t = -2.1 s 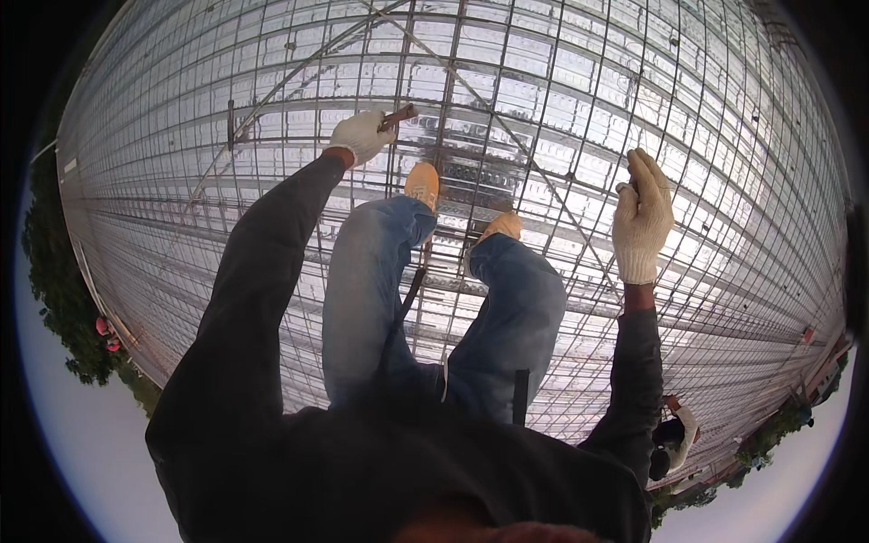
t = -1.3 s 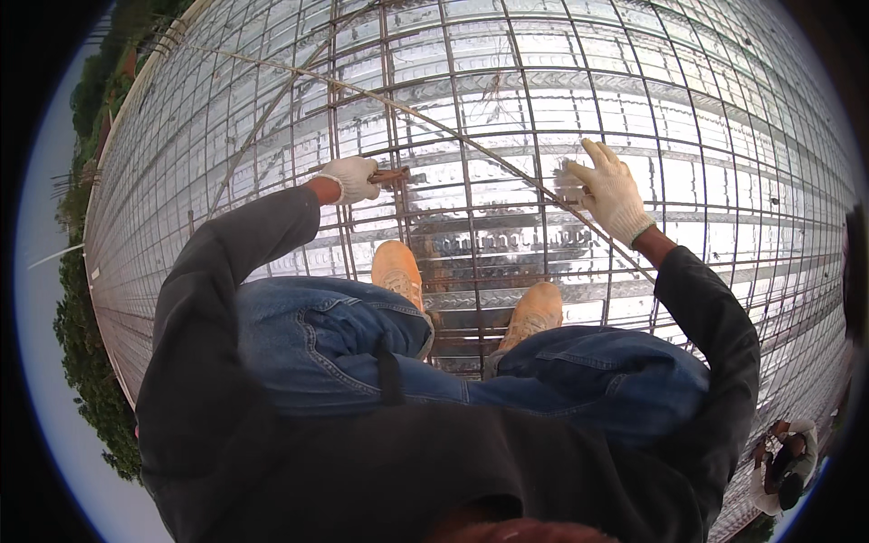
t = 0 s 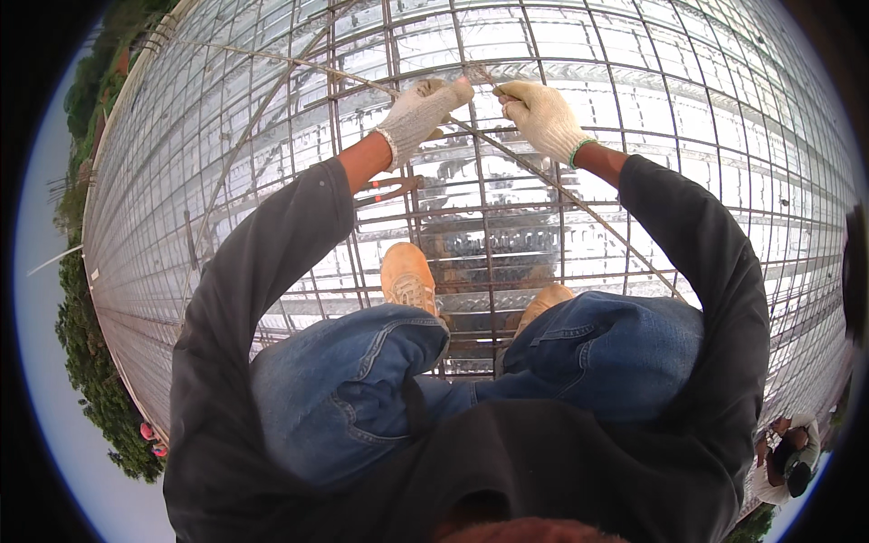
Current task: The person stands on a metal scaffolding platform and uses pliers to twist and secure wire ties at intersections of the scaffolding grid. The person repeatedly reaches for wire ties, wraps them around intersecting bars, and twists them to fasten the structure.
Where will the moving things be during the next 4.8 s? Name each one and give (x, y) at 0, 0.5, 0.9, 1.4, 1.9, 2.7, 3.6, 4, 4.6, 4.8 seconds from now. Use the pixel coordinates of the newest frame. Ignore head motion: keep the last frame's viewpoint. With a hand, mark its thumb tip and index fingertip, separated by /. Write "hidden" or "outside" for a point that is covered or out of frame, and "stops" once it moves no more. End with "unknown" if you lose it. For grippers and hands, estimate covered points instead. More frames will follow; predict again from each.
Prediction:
bundle of thin tie wires: (481, 80) (496, 116) (478, 107) (484, 126) (498, 135) (510, 152) (516, 157) (514, 160) (529, 155) (540, 154)
left hand: (470, 90)/(456, 98) (502, 125)/(489, 99) (469, 98)/(480, 92) (458, 103)/(463, 107) (489, 130)/(482, 144) (496, 140)/(490, 134) (491, 131)/(478, 159) (510, 150)/(496, 175) (470, 130)/(468, 160) (485, 155)/(471, 187)
right hand: (509, 102)/(501, 92) (531, 148)/(519, 128) (532, 130)/(516, 108) (552, 154)/(535, 133) (551, 165)/(535, 144) (543, 189)/(524, 159) (525, 168)/(517, 153) (524, 176)/(517, 163) (534, 162)/(525, 158) (548, 153)/(536, 151)

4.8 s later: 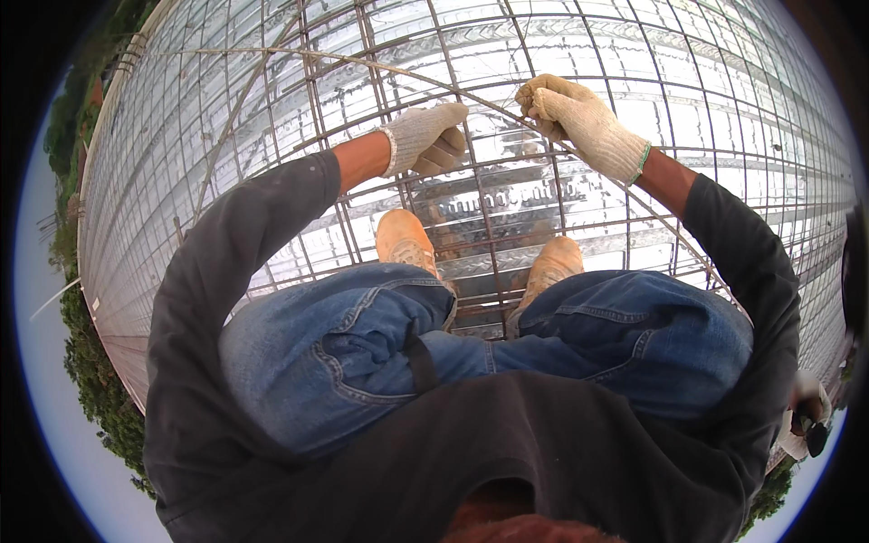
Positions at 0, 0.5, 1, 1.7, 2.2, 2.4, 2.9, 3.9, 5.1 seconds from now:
bundle of thin tie wires: (524, 103) (524, 115) (531, 110) (572, 92) (576, 74) (548, 78) (536, 93) (515, 92) (479, 52)
left hand: (468, 111)/(458, 145) (461, 83)/(462, 82) (454, 88)/(445, 93) (421, 80)/(416, 77) (459, 96)/(448, 76) (511, 92)/(487, 96) (487, 75)/(497, 76) (511, 90)/(507, 94) (456, 50)/(459, 52)
right hand: (532, 99)/(519, 100) (534, 108)/(516, 115) (541, 107)/(522, 112) (576, 86)/(562, 96) (582, 74)/(566, 75) (550, 79)/(541, 82) (544, 95)/(527, 97) (518, 94)/(512, 84) (513, 54)/(496, 51)

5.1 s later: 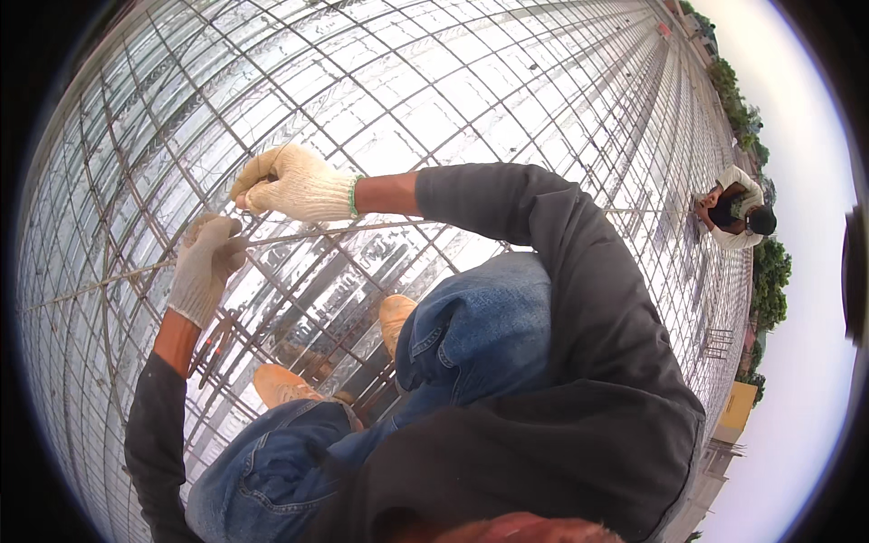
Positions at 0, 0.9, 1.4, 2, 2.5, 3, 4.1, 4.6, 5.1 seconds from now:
bundle of thin tie wires: (234, 213) (243, 23) (248, 28) (127, 203) (100, 321) (110, 304) (243, 154) (259, 177) (254, 178)
left hand: (220, 220)/(224, 219) (207, 18)/(201, 14) (244, 21)/(236, 20) (96, 219)/(90, 219) (112, 296)/(104, 302) (121, 287)/(115, 285) (186, 196)/(176, 196) (257, 189)/(261, 186) (233, 184)/(255, 177)
right hand: (252, 203)/(242, 206) outside/(254, 22) (263, 6)/(271, 31) (275, 319)/(263, 301) (223, 349)/(231, 365) (216, 347)/(225, 361) (284, 162)/(272, 150) (297, 167)/(281, 163) (280, 185)/(285, 162)

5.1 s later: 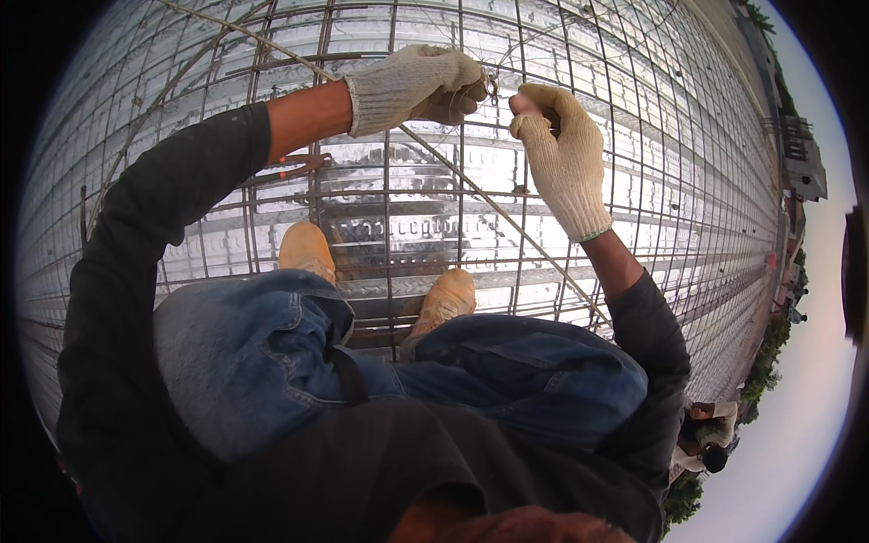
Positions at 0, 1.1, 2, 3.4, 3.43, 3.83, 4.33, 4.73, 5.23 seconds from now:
bundle of thin tie wires: (486, 84) (319, 35) hidden hidden hidden hidden hidden hidden hidden
single thin tie wire: hidden hidden (466, 120) hidden hidden (501, 161) (491, 162) (476, 68) (484, 86)
left hand: (473, 71)/(481, 82) (313, 29)/(317, 33) (437, 92)/(447, 100) (422, 136)/(415, 147) (424, 139)/(417, 149) (472, 201)/(451, 189) (465, 223)/(452, 204) (462, 63)/(467, 65) (477, 83)/(481, 85)
right hand: (512, 113)/(521, 101) (676, 173)/(673, 171) (509, 95)/(491, 103) (544, 75)/(533, 55) (542, 75)/(531, 54) (573, 56)/(548, 49) (517, 44)/(493, 60) (491, 68)/(476, 102) (489, 85)/(475, 130)

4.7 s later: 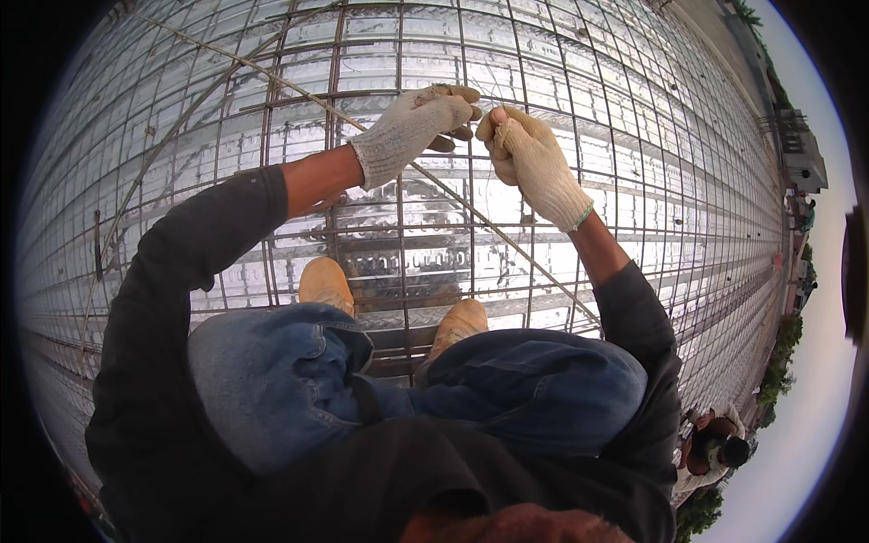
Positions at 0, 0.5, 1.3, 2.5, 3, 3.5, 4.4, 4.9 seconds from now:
single thin tie wire: (482, 109) (490, 126) (490, 142) (470, 102) (474, 65) (455, 103) (468, 192) (488, 259)
left hand: (469, 106)/(473, 104) (484, 124)/(487, 124) (485, 148)/(484, 153) (450, 38)/(464, 48) outside outside (486, 123)/(485, 130) (497, 221)/(495, 214)
right hand: (496, 109)/(483, 142) (495, 126)/(483, 169) (494, 143)/(478, 181) (491, 133)/(463, 124) (486, 104)/(470, 91) (463, 121)/(448, 124) (468, 239)/(467, 223) (481, 297)/(486, 287)

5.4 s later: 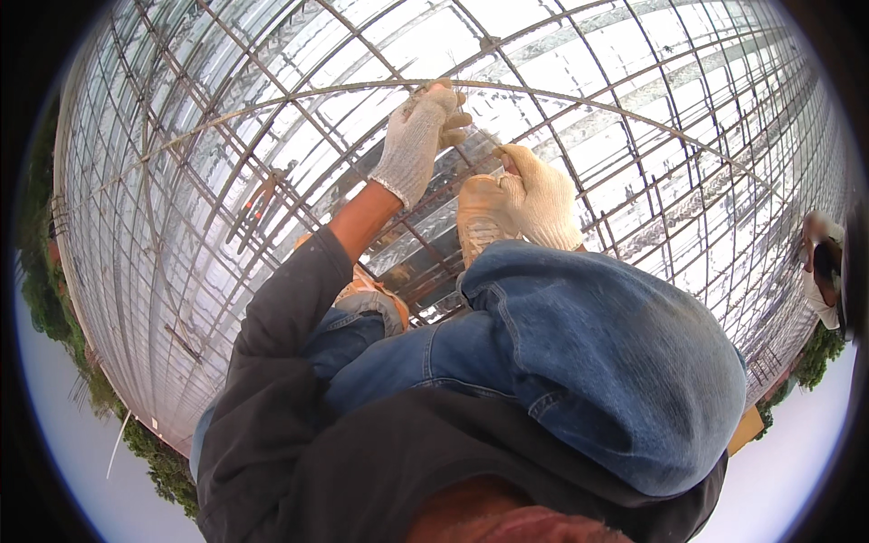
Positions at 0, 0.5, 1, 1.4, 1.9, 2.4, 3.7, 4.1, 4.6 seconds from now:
single thin tie wire: (478, 130) (467, 159) (439, 127) (461, 124) (504, 136) (535, 108) (590, 99) (538, 90) (528, 96)
left hand: (446, 92)/(452, 87) (428, 75)/(452, 86) (327, 25)/(353, 55) (334, 43)/(356, 87) (476, 111)/(500, 132) (427, 74)/(399, 61) (425, 78)/(401, 72) (519, 131)/(501, 116) (530, 108)/(520, 122)
right hand: (504, 177)/(502, 151) (492, 187)/(482, 179) (460, 177)/(447, 147) (495, 159)/(492, 140) (509, 150)/(508, 123) (546, 122)/(546, 105) (610, 106)/(609, 96) (563, 80)/(560, 80) (541, 81)/(541, 80)

